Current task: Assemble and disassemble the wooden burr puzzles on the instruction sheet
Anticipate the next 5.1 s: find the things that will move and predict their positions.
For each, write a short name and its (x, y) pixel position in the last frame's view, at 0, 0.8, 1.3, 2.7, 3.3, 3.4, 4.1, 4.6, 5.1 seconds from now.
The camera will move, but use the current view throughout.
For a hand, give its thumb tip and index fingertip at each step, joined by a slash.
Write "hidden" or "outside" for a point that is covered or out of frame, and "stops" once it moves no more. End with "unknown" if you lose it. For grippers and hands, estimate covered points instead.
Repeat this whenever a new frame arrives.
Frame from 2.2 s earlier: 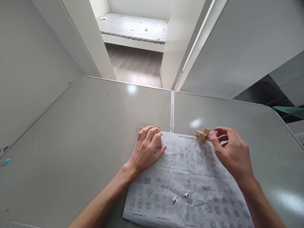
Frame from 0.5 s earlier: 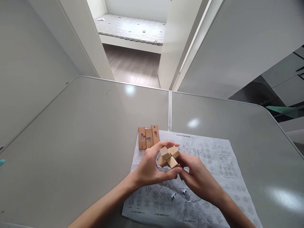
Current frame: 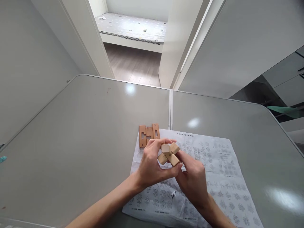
light wooden notched block: (173, 159) (172, 162) (173, 172) (177, 166) (170, 155) (174, 159) (181, 178) (180, 172) (180, 154)
light wooden C-notched block: (167, 151) (166, 154) (172, 162) (180, 156) (171, 145) (173, 148) (179, 170) (178, 168) (172, 153)
light wooden double-notched block: (171, 151) (171, 156) (174, 168) (182, 164) (175, 151) (178, 153) (185, 172) (184, 165) (181, 147)
left hand: (179, 164)/(173, 146) (180, 171)/(180, 150) (179, 187)/(190, 156) (180, 178)/(189, 159) (175, 165)/(178, 148) (181, 173)/(176, 148) (186, 199)/(187, 160) (187, 199)/(184, 154) (186, 181)/(178, 137)
right hand: (177, 160)/(170, 159) (171, 163)/(173, 174) (168, 182)/(172, 199) (181, 175)/(178, 196) (180, 154)/(169, 174) (180, 154)/(170, 171) (174, 174)/(184, 194) (179, 166)/(173, 186) (185, 150)/(174, 155)

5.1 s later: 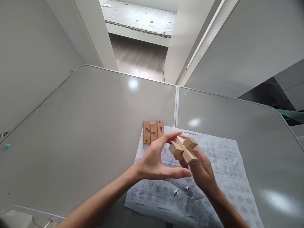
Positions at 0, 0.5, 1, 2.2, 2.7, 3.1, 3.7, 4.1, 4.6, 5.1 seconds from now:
light wooden notched block: (186, 151) (179, 147) (180, 145) (177, 145) (177, 146) (177, 145) (177, 146) (160, 132) (172, 140) (169, 135)
light wooden C-notched block: (178, 151) (173, 147) (173, 144) (170, 145) (170, 146) (170, 146) (169, 148) (184, 139) (184, 136) (181, 139)
light wooden double-notched block: (188, 144) (182, 142) (184, 141) (179, 141) (180, 142) (180, 141) (180, 143) (190, 134) (191, 131) (188, 134)
left hand: (193, 180)/(186, 134) (187, 161)/(179, 134) (187, 159)/(176, 134) (184, 158)/(170, 140) (183, 158)/(175, 138) (182, 157)/(174, 139) (182, 159)/(172, 140) (169, 142)/(156, 130) (174, 148)/(171, 133) (173, 146)/(171, 128)
right hand: (192, 148)/(179, 152) (184, 146)/(170, 146) (185, 144)/(175, 148) (182, 145)/(175, 153) (182, 145)/(175, 154) (183, 144)/(178, 155) (184, 145)/(177, 155) (193, 137)/(188, 149) (194, 135)/(186, 144) (190, 137)/(185, 146)

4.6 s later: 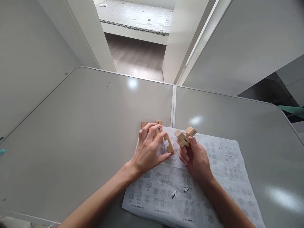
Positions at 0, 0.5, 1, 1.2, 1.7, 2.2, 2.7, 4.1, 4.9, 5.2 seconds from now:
light wooden notched block: (169, 143) (166, 137) stops
light wooden C-notched block: (182, 138) (178, 141) (170, 147) (170, 148) (172, 150) (182, 149) (174, 140) stops
light wooden double-notched block: (189, 134) (185, 136) (178, 143) (178, 143) (180, 144) (173, 142) (165, 141) (159, 136) stops
left hand: (172, 151)/(168, 136) (171, 148)/(168, 130) (174, 152)/(160, 156) (174, 154)/(160, 157) (175, 157)/(168, 162) (171, 150)/(158, 157) (168, 143)/(158, 152) (171, 154)/(162, 164) (176, 172)/(166, 177) (176, 171)/(166, 177)
right hand: (192, 137)/(184, 147) (188, 140)/(182, 149) (177, 151)/(173, 153) (176, 150)/(175, 158) (180, 152)/(182, 169) (189, 143)/(191, 166) (182, 145)/(184, 159) (178, 144)/(178, 150) stops

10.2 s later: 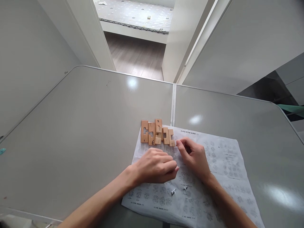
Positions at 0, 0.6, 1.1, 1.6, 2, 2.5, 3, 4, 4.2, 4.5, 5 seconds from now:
light wooden double-notched block: (158, 134) (159, 135) (163, 137) (162, 135) (164, 140) (166, 144) (166, 146) (163, 141) stops
brown C-notched slat marked 3: (152, 134) (152, 134) (152, 132) (153, 131) (154, 136) (154, 139) (153, 139) (147, 133) (146, 133) (146, 133) (138, 158)
brown slotted slat marked 2: (159, 124) (159, 124) (159, 124) (158, 126) (160, 129) (160, 131) (161, 130) (157, 126) (157, 126) (156, 128) (150, 152)
left hand: (176, 166)/(165, 172) (154, 132)/(155, 130) (159, 135)/(159, 134) (157, 134)/(155, 120) (159, 137)/(160, 122) (162, 141)/(162, 122) (162, 142)/(160, 121) (157, 135)/(153, 117) (157, 138)/(154, 117) (155, 136)/(153, 118) (145, 161)/(147, 140)

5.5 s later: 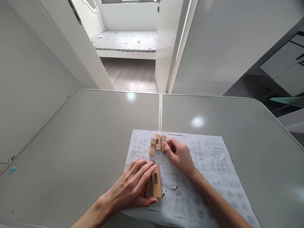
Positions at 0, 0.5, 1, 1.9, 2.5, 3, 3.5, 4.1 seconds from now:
brown C-notched slat marked 1: hidden hidden (151, 173) (149, 165) (147, 160) stops
brown C-notched slat marked 3: (149, 186) (166, 179) (164, 174) (165, 172) (171, 169) (161, 172) (156, 171) (154, 170)
brown slotted slat marked 2: (156, 181) (176, 171) (174, 170) (179, 162) (180, 162) (180, 160) (169, 162) (165, 161)
left hand: (157, 198)/(159, 164) (174, 187)/(177, 158) (156, 187)/(159, 159) (164, 179)/(163, 172) (166, 179)/(174, 172) (163, 177)/(160, 171) (159, 174)/(159, 169) (156, 170)/(157, 168)
right hand: (165, 143)/(167, 151) (178, 146)/(180, 154) (174, 171)/(177, 166) (175, 165)/(181, 174) (175, 164)/(178, 169) (177, 163)/(178, 159) (170, 170)/(166, 156) (169, 172)/(161, 153)

